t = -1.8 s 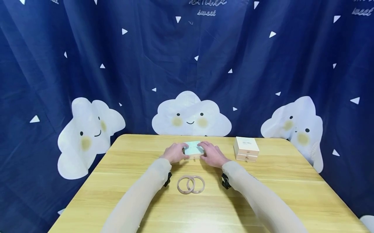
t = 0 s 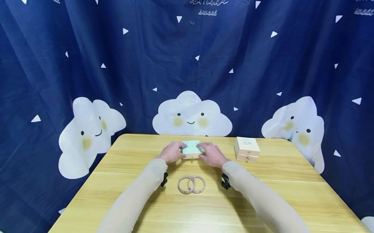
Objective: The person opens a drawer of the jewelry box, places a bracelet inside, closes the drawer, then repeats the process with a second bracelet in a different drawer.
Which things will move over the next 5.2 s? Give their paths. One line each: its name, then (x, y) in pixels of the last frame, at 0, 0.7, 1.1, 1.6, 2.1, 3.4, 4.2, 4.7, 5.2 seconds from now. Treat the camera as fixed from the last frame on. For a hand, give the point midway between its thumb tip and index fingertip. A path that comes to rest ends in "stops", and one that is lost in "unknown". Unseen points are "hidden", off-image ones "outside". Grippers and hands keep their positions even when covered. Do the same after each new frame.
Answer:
mint green jewelry box: (192, 149) (182, 148) (176, 149) (168, 149) (160, 151) (151, 153) (150, 154) (154, 153) (155, 154)
left hand: (186, 152) (176, 151) (170, 151) (161, 153) (153, 155) (143, 157) (144, 157) (150, 150) (160, 150)
right hand: (196, 151) (188, 151) (182, 152) (173, 153) (165, 155) (156, 158) (157, 157) (160, 156) (170, 157)

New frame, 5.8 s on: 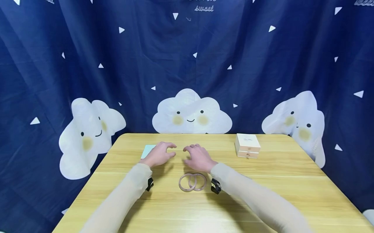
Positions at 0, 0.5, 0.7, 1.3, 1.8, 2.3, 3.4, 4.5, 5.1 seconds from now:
left hand: (175, 151) (187, 152) (191, 153) (203, 153) (213, 152) (221, 150) (235, 147) (243, 145) (245, 144)
right hand: (182, 156) (192, 156) (196, 156) (208, 155) (218, 153) (230, 151) (249, 148) (256, 146) (254, 146)

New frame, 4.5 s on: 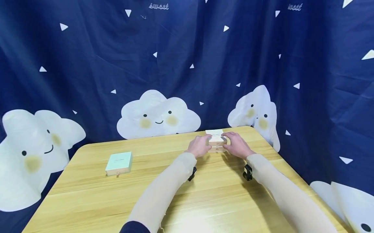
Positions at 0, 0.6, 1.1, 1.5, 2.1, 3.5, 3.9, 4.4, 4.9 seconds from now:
pale pink jewelry box: (216, 138) (216, 138) (216, 137) (216, 138) (213, 137) (192, 140) (185, 141) (177, 144) (170, 148)
left hand: (211, 141) (212, 140) (212, 141) (211, 141) (208, 140) (187, 144) (181, 146) (173, 149) (166, 153)
right hand: (222, 140) (220, 141) (220, 140) (220, 140) (218, 139) (197, 143) (192, 144) (183, 147) (176, 151)

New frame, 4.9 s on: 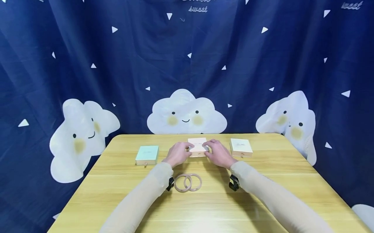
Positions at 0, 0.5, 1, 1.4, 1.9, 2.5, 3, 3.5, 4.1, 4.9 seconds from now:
pale pink jewelry box: (198, 146) (193, 148) (190, 148) stops
left hand: (192, 151) (187, 152) (184, 152) stops
right hand: (202, 150) (198, 152) (194, 152) (193, 152) (193, 152) (193, 156) (191, 158) (190, 158) (191, 160) (191, 163)

